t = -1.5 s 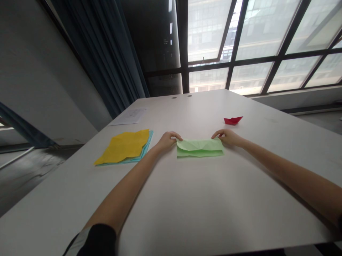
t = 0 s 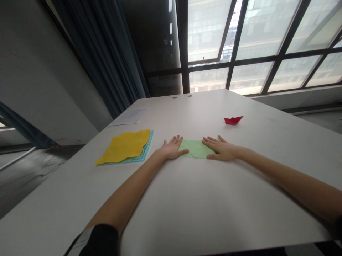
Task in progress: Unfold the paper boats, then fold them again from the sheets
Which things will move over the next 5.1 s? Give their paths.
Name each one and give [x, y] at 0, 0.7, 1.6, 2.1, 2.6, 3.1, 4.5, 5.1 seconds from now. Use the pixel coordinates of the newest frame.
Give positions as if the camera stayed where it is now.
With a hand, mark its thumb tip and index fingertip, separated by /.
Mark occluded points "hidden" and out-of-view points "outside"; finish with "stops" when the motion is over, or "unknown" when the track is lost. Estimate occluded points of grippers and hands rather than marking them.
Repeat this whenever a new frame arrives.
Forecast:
right hand: [208, 158]/[201, 141] [212, 156]/[206, 148] [212, 158]/[206, 150] [210, 146]/[208, 149] [216, 129]/[216, 135] [219, 143]/[223, 143] [207, 147]/[201, 142] [208, 159]/[202, 139]

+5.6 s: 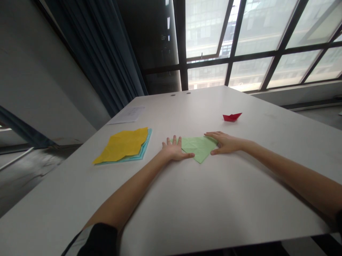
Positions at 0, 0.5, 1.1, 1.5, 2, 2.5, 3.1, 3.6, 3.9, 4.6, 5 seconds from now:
right hand: [213, 154]/[204, 134] [212, 150]/[205, 146] [212, 131]/[212, 134] [215, 131]/[214, 125] [212, 143]/[208, 142] [211, 141]/[208, 137] [216, 137]/[214, 131] [219, 135]/[216, 135] [223, 135]/[214, 138] [203, 147]/[199, 139] [207, 150]/[204, 136]

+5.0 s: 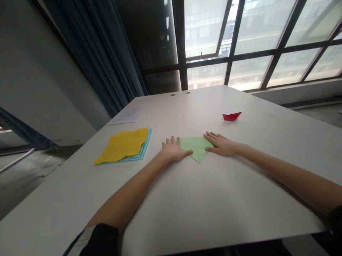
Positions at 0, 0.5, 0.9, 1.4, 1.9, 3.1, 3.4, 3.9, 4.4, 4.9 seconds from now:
green paper sheet: [197, 147] [195, 148] [193, 148] [202, 146] [203, 138] [203, 128] [201, 130] [199, 138] [199, 140] [202, 147]
left hand: [192, 152]/[178, 137] [187, 154]/[175, 137] [186, 155]/[176, 138] [183, 132]/[175, 128] [185, 137]/[179, 129] [192, 138]/[192, 134] [189, 136]/[189, 131] [188, 135]/[187, 127] [191, 133]/[190, 130] [198, 136]/[197, 136]
right hand: [206, 149]/[203, 135] [211, 152]/[202, 138] [210, 150]/[205, 149] [213, 129]/[212, 130] [216, 128]/[216, 129] [217, 124]/[213, 124] [217, 124]/[216, 124] [211, 131]/[209, 126] [208, 131]/[207, 129] [206, 134]/[206, 130]

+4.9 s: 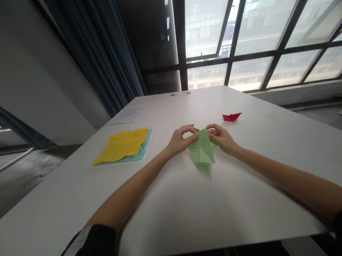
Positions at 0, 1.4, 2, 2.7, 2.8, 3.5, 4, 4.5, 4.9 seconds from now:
green paper sheet: [203, 148] [194, 143] [198, 139] [198, 144] stops
left hand: [199, 136]/[197, 137] [192, 134]/[189, 134] [188, 139]/[186, 135] [198, 149]/[196, 148] [197, 149]/[196, 147] [190, 144]/[187, 139] [189, 144]/[187, 143] [189, 144]/[190, 144] [196, 148]/[195, 149]
right hand: [206, 134]/[206, 131] [205, 132]/[200, 139] [205, 137]/[206, 130] [205, 143]/[203, 144] [204, 144]/[203, 145] [207, 142]/[205, 137] [209, 142]/[206, 138] [209, 144]/[205, 146] [206, 146]/[201, 146]

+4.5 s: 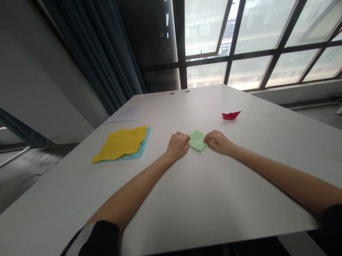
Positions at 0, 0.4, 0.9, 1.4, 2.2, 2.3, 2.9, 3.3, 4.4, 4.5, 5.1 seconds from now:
green paper sheet: [198, 141] [197, 141] [196, 140] [196, 141] [196, 140] [196, 140] [196, 140] [195, 138] [199, 125] [202, 123] [197, 138]
left hand: [188, 141]/[190, 142] [195, 145]/[194, 146] [190, 142]/[187, 139] [187, 142]/[188, 140] [190, 146]/[193, 146] [190, 146]/[193, 146] [187, 137]/[183, 141] [191, 142]/[188, 138] [188, 136]/[183, 130] [186, 136]/[182, 129] [190, 141]/[191, 143]
right hand: [209, 142]/[204, 143] [205, 144]/[200, 143] [204, 145]/[201, 143] [204, 145]/[202, 143] [206, 144]/[197, 143] [207, 144]/[198, 146] [203, 153]/[200, 151] [202, 149]/[201, 149] [208, 131]/[213, 124] [209, 131]/[213, 125] [201, 151]/[196, 149]

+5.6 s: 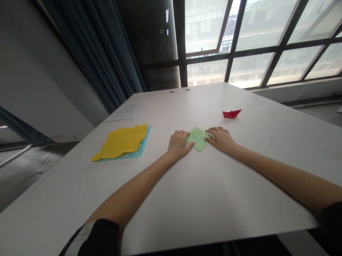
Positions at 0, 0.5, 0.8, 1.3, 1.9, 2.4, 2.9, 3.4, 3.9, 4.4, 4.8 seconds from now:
green paper sheet: [198, 139] [199, 141] [197, 141] [194, 140] [197, 144] [197, 144] [197, 143] [199, 137] [196, 128] [198, 137] [198, 136]
left hand: [194, 143]/[190, 136] [192, 143]/[191, 138] [191, 143]/[191, 143] [192, 143]/[188, 136] [190, 144]/[194, 143] [190, 144]/[193, 145] [192, 142]/[192, 140] [192, 139]/[192, 138] [201, 142]/[195, 133] [200, 137]/[197, 134] [199, 137]/[194, 132]
right hand: [206, 138]/[205, 133] [211, 139]/[204, 138] [207, 140]/[203, 141] [202, 145]/[199, 143] [202, 145]/[200, 143] [207, 144]/[199, 147] [206, 146]/[201, 150] [205, 145]/[200, 146] [203, 138]/[200, 131] [199, 142]/[199, 134] [199, 142]/[196, 132]

